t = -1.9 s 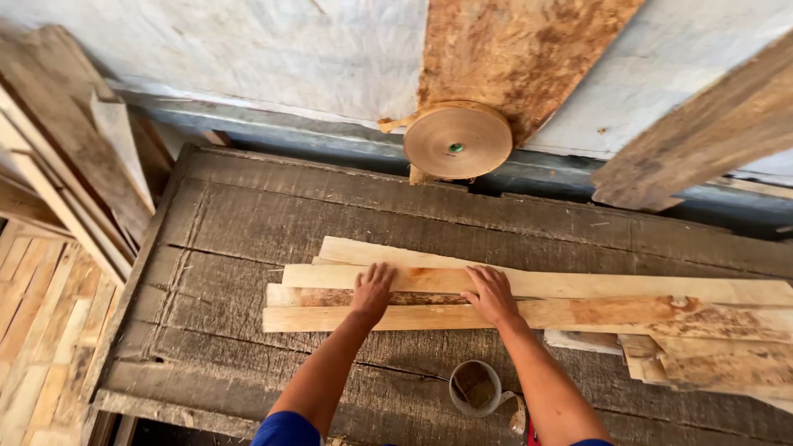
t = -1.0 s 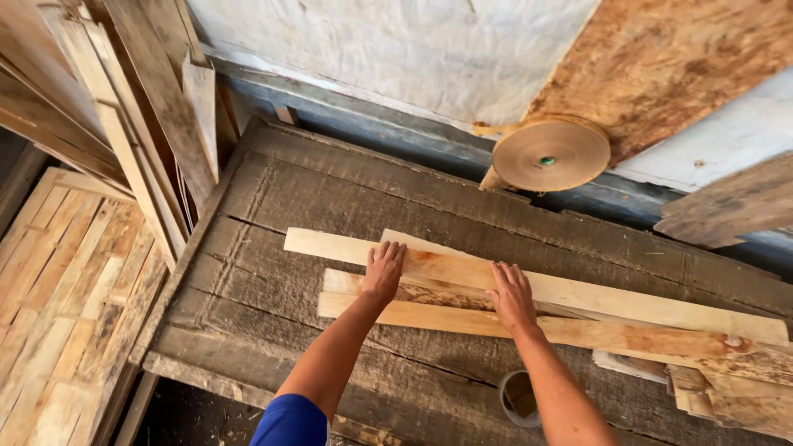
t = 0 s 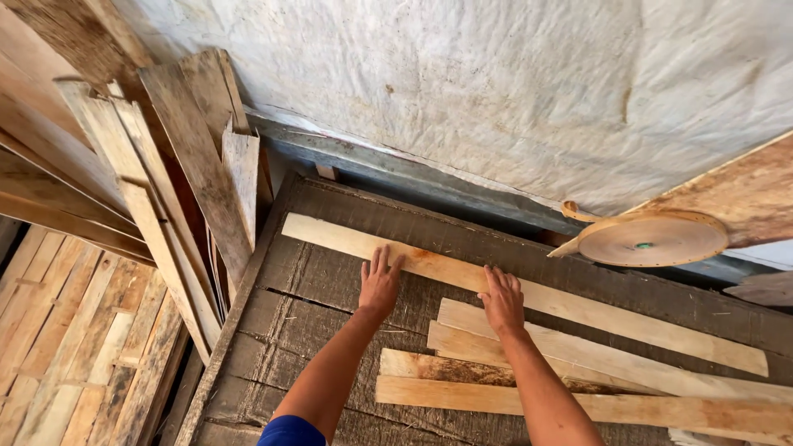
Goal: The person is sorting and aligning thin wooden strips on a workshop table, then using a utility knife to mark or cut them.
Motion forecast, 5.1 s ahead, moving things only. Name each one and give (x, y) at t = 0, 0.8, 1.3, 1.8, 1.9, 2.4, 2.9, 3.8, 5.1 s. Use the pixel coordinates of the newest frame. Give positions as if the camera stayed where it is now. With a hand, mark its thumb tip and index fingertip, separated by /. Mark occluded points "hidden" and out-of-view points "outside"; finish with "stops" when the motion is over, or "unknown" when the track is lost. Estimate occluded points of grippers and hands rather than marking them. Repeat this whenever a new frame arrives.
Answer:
pale wooden strip with orange knot: (498, 282) (501, 264) (506, 261) (506, 260) (505, 261) (507, 262) (507, 260) (505, 259) (497, 248)
left hand: (385, 284)/(401, 254) (401, 255)/(399, 227) (401, 257)/(399, 227) (405, 252)/(400, 223) (404, 252)/(400, 222) (402, 249)/(401, 220) (403, 249)/(401, 220) (404, 253)/(399, 220) (431, 416)/(441, 380)
right hand: (481, 296)/(489, 266) (477, 268)/(483, 245) (481, 262)/(489, 242) (485, 263)/(484, 241) (490, 265)/(484, 243) (501, 272)/(483, 243) (498, 269)/(484, 241) (495, 267)/(487, 242) (504, 422)/(520, 390)

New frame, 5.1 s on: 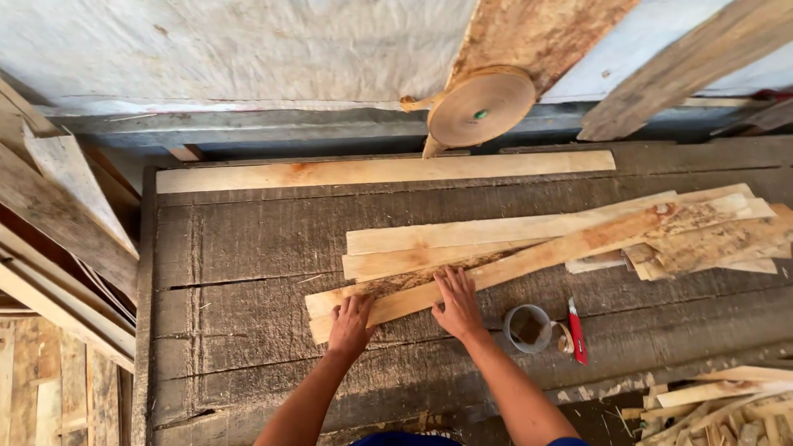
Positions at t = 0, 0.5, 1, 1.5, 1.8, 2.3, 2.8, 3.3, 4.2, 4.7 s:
orange wooden strip with jagged tip: (496, 273) (503, 271) (496, 271) (483, 240) (475, 207) (486, 217) stops
dark mottled wooden strip: (496, 256) (496, 256) (496, 256) (496, 256) (496, 256) (496, 256) (544, 259) (553, 252) (536, 248) (536, 273)
left hand: (375, 329)/(372, 295) (371, 322)/(366, 292) (360, 319)/(356, 294) (346, 286)/(351, 255) (366, 265)/(361, 234) (405, 284)/(392, 258) (405, 310)/(397, 278) (415, 313)/(414, 273) (413, 288)/(413, 282) (412, 296)/(400, 298)
right hand: (434, 304)/(437, 273) (451, 298)/(448, 269) (452, 295)/(449, 267) (453, 258)/(443, 232) (449, 223)/(438, 198) (454, 258)/(460, 229) (468, 285)/(471, 271) (515, 296)/(516, 279) (515, 281)/(522, 267) (532, 289)/(554, 253)

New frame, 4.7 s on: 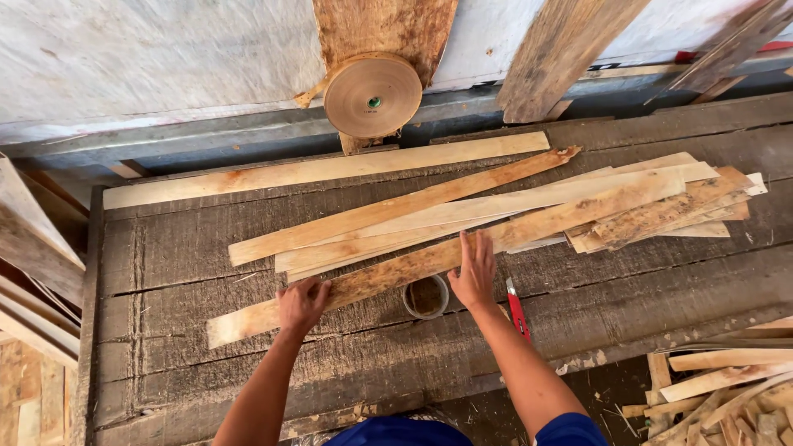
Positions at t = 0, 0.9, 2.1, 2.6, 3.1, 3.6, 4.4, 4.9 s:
dark mottled wooden strip: (452, 254) (415, 328) (379, 399) (390, 389) (394, 387) (380, 382) (371, 382) (380, 383)
left hand: (329, 284)/(322, 287) (324, 345)/(305, 312) (307, 408)/(296, 369) (319, 409)/(303, 371) (315, 405)/(300, 374) (296, 407)/(278, 378) (331, 401)/(322, 373) (354, 397)/(339, 369)
right hand: (452, 271)/(465, 231) (419, 329)/(426, 287) (408, 396)/(409, 358) (415, 385)/(416, 352) (412, 388)/(410, 354) (392, 380)/(390, 354) (391, 384)/(386, 363) (409, 381)/(407, 359)

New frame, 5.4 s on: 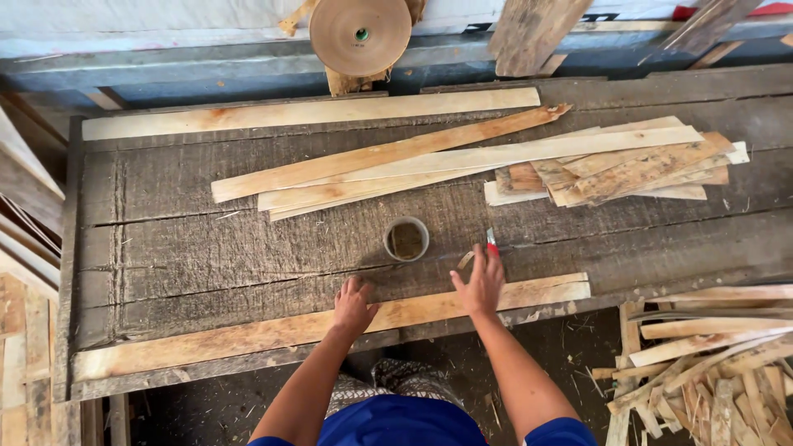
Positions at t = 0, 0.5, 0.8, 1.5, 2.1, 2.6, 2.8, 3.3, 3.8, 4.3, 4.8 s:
orange wooden strip with jagged tip: (394, 151) (394, 151) (394, 151) (394, 151) (394, 151) (394, 151) (394, 151) (394, 151) (395, 144) (378, 160) (349, 177)
red utility knife: (493, 250) (480, 248) (478, 239) (456, 240) (460, 231) (362, 241) (353, 239) (354, 212) (356, 171) (356, 156) (318, 163)
curled scrap of brown tape: (466, 259) (466, 259) (471, 241) (456, 232) (461, 222) (367, 229) (353, 228) (317, 236) stops
left hand: (379, 306)/(372, 287) (381, 298)/(373, 286) (381, 301)/(377, 295) (383, 313)/(375, 288) (361, 301)/(357, 286) (312, 286)/(307, 276) (288, 278)/(283, 267) (271, 228)/(271, 220) (297, 181)/(285, 155) (282, 197)/(268, 175) (229, 191)/(216, 198)
right hand: (453, 272)/(478, 244) (478, 264)/(487, 239) (473, 248)/(483, 229) (453, 243)/(460, 228) (455, 234)/(456, 232) (359, 247)/(368, 231) (343, 248)/(358, 233) (343, 217)/(360, 209) (350, 176)/(358, 169) (348, 159)/(359, 151) (309, 173)/(324, 163)

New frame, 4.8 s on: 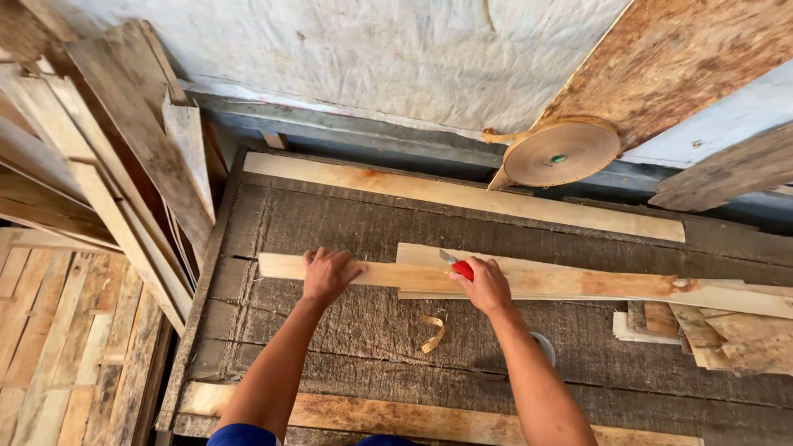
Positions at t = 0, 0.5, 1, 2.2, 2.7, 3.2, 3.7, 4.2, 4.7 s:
orange wooden strip with jagged tip: (477, 279) (448, 295) (431, 322) (361, 334) (341, 371) (272, 368) (237, 373) (246, 342) (227, 344)
red utility knife: (461, 268) (433, 273) (409, 285) (386, 350) (360, 356) (332, 380) (323, 358) (300, 336) (282, 314)
left hand: (365, 270)/(348, 269) (362, 270)/(346, 272) (338, 280)/(328, 279) (339, 321)/(328, 316) (345, 350)/(306, 340) (290, 371)/(250, 354) (251, 378)/(220, 356) (250, 349)/(227, 320) (227, 361)/(210, 333)
right hand: (450, 276)/(465, 267) (420, 286)/(433, 286) (399, 298)/(408, 297) (372, 363)/(378, 359) (347, 366)/(345, 364) (320, 388)/(315, 377) (312, 367)/(314, 350) (289, 343)/(294, 328) (271, 322)/(276, 311)

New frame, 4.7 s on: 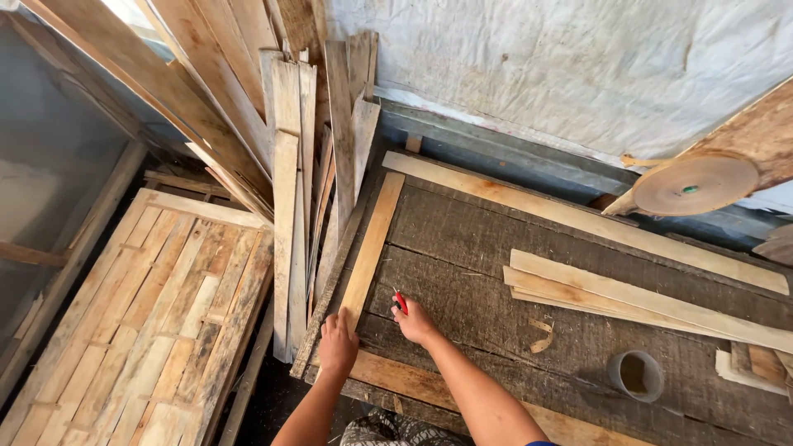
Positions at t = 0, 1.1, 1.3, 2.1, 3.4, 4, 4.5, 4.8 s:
orange wooden strip with jagged tip: (346, 322) (339, 323) (335, 343) (332, 348) stops
red utility knife: (400, 301) (389, 298) (389, 302) (363, 317) (346, 341) (344, 342) stops
left hand: (353, 335)/(342, 307) (358, 328)/(333, 304) (352, 341)/(327, 323) (347, 357)/(332, 341) (343, 357)/(332, 344) (337, 359)/(330, 346) stops
right hand: (392, 307)/(393, 298) (385, 304)/(386, 292) (384, 309)/(383, 298) (361, 327)/(365, 313) (350, 344)/(339, 332) (356, 341)/(337, 331) stops

